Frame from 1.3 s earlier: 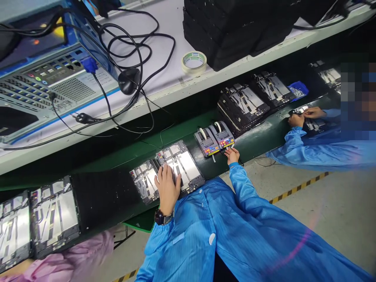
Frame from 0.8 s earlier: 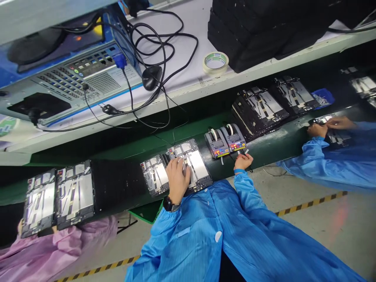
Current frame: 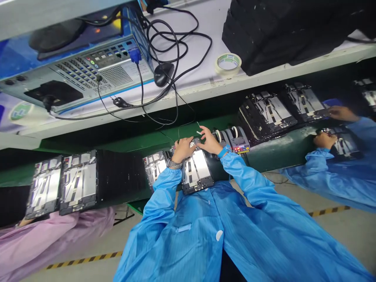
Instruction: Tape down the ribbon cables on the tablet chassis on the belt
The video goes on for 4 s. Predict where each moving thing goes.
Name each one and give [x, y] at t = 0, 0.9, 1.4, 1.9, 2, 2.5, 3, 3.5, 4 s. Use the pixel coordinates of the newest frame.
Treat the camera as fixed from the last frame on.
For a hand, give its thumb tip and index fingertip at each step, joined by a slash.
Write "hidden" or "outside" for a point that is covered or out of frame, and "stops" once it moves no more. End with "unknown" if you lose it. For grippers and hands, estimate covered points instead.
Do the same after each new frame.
small strip of white tape: [199, 125] [191, 122] [186, 132] [186, 128] [193, 125] [198, 128] [168, 141] [165, 141] [175, 142]
left hand: [196, 145]/[194, 137] [197, 145]/[193, 139] [198, 145]/[193, 139] [198, 146]/[193, 139] [197, 146]/[193, 139] [182, 141]/[182, 135] [175, 156]/[172, 151] [177, 155]/[173, 151] [177, 154]/[172, 149]
right hand: [198, 145]/[200, 126] [199, 145]/[193, 123] [196, 147]/[188, 134] [197, 148]/[190, 130] [197, 147]/[195, 128] [196, 148]/[199, 129] [181, 152]/[171, 143] [180, 151]/[168, 143] [180, 154]/[177, 145]

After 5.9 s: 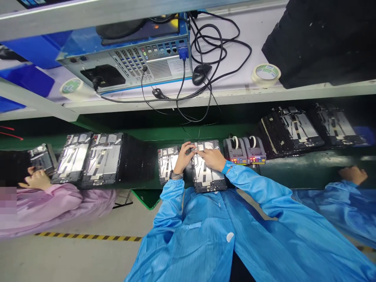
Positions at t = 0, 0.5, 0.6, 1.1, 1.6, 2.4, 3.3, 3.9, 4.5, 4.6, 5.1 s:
tablet chassis with silver panel: [208, 167] [208, 167] [208, 166] [179, 171] [165, 165] [169, 164] stops
small strip of white tape: hidden hidden hidden [237, 168] [236, 169] [228, 163] [197, 154] [203, 154] [205, 156] [205, 157] hidden
left hand: [195, 151]/[196, 148] [196, 151]/[195, 145] [194, 154]/[190, 145] [165, 174]/[162, 168] [157, 166]/[154, 163] [158, 164]/[155, 162] [193, 156]/[190, 153] [193, 157]/[191, 152] [211, 172]/[212, 162] [213, 174]/[214, 162] [205, 168]/[201, 158]
right hand: [204, 157]/[196, 151] [221, 154]/[218, 148] [223, 161]/[222, 154] [209, 175]/[204, 166] [240, 168]/[240, 168] [230, 167]/[229, 169] [201, 156]/[202, 158] [209, 156]/[207, 157] [209, 155]/[209, 155] [209, 155]/[209, 154] [238, 156]/[240, 161]

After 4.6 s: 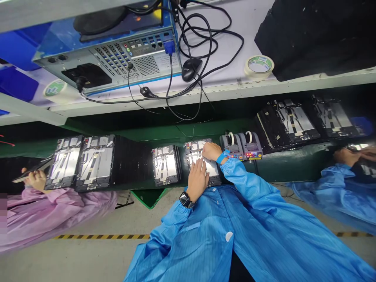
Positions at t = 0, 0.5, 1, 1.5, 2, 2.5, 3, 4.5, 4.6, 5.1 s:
small strip of white tape: hidden hidden [250, 162] [251, 164] [232, 145] [207, 123] [203, 130] [184, 138] [183, 137] [180, 141]
left hand: [209, 173]/[209, 161] [200, 167]/[196, 156] [199, 168]/[196, 157] [199, 168]/[197, 158] [212, 148]/[205, 137] [208, 146]/[204, 138] [208, 146]/[204, 139] [185, 153]/[182, 148] [188, 153]/[185, 147] [189, 152]/[187, 148]
right hand: [205, 153]/[205, 153] [234, 153]/[236, 158] [250, 161]/[251, 164] [251, 160]/[256, 164] [231, 148]/[240, 140] [210, 144]/[209, 125] [209, 146]/[204, 133] [193, 149]/[187, 140] [192, 148]/[186, 140] [191, 147]/[183, 142]

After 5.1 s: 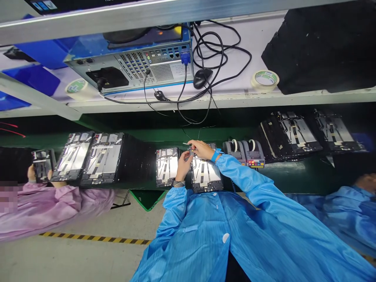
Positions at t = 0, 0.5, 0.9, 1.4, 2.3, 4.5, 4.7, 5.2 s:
tablet chassis with silver panel: [206, 168] [206, 168] [206, 168] [206, 168] [206, 168] [191, 171] [167, 169] [167, 165]
small strip of white tape: [186, 143] [194, 142] [192, 156] [193, 155] [194, 152] hidden hidden hidden
left hand: [193, 155]/[191, 151] [193, 154]/[190, 151] [192, 155]/[188, 147] [192, 155]/[193, 150] [192, 155]/[194, 151] [176, 182]/[173, 175] [157, 178]/[154, 173] [157, 173]/[155, 169]
right hand: [195, 150]/[188, 145] [196, 154]/[194, 146] [196, 160]/[194, 155] [197, 154]/[194, 155] [202, 157]/[194, 154] [204, 184]/[202, 169] [215, 170]/[211, 166] [253, 170]/[253, 171]

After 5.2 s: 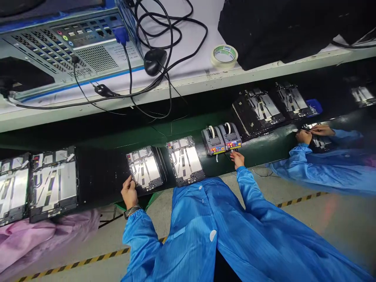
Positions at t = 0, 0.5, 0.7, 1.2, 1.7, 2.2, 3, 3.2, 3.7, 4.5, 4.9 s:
small strip of white tape: [231, 152] [231, 152] [232, 153] [232, 152] [231, 153] [245, 148] [187, 121] [181, 123] [182, 130] [191, 123] [193, 130]
left hand: [135, 180]/[132, 177] [131, 176]/[128, 173] [143, 168]/[141, 164] [167, 154]/[167, 150] [168, 153]/[169, 149] [197, 143]/[188, 133] [190, 144]/[186, 137] [190, 143]/[186, 137] [189, 144]/[186, 138] [190, 143]/[186, 138] [170, 142]/[173, 135]
right hand: [232, 152]/[233, 152] [231, 150]/[232, 152] [232, 150]/[232, 152] [233, 152]/[236, 152] [232, 150]/[237, 152] [235, 151]/[243, 150] [192, 141]/[188, 122] [192, 141]/[185, 124] [192, 143]/[183, 132] [190, 145]/[191, 125] [188, 146]/[192, 132]

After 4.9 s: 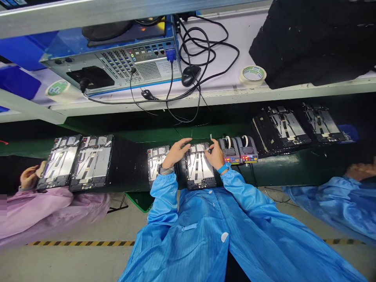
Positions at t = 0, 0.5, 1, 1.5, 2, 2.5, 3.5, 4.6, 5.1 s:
small strip of white tape: [211, 137] [184, 140] [183, 141] [187, 156] [188, 156] [188, 155] hidden hidden hidden
small strip of white tape: hidden hidden hidden [229, 168] [229, 168] [229, 168] [229, 168] [191, 157] hidden
left hand: [189, 145]/[192, 139] [186, 155]/[184, 148] [187, 152]/[185, 148] [186, 154]/[183, 146] [187, 153]/[188, 149] [186, 153]/[189, 150] [188, 151]/[188, 149] [184, 157]/[183, 153] [186, 156]/[184, 153]
right hand: [204, 151]/[209, 139] [192, 150]/[186, 141] [192, 150]/[185, 142] [190, 158]/[188, 153] [192, 154]/[188, 153] [194, 153]/[189, 153] [235, 167]/[234, 167] [188, 158]/[190, 157] unknown

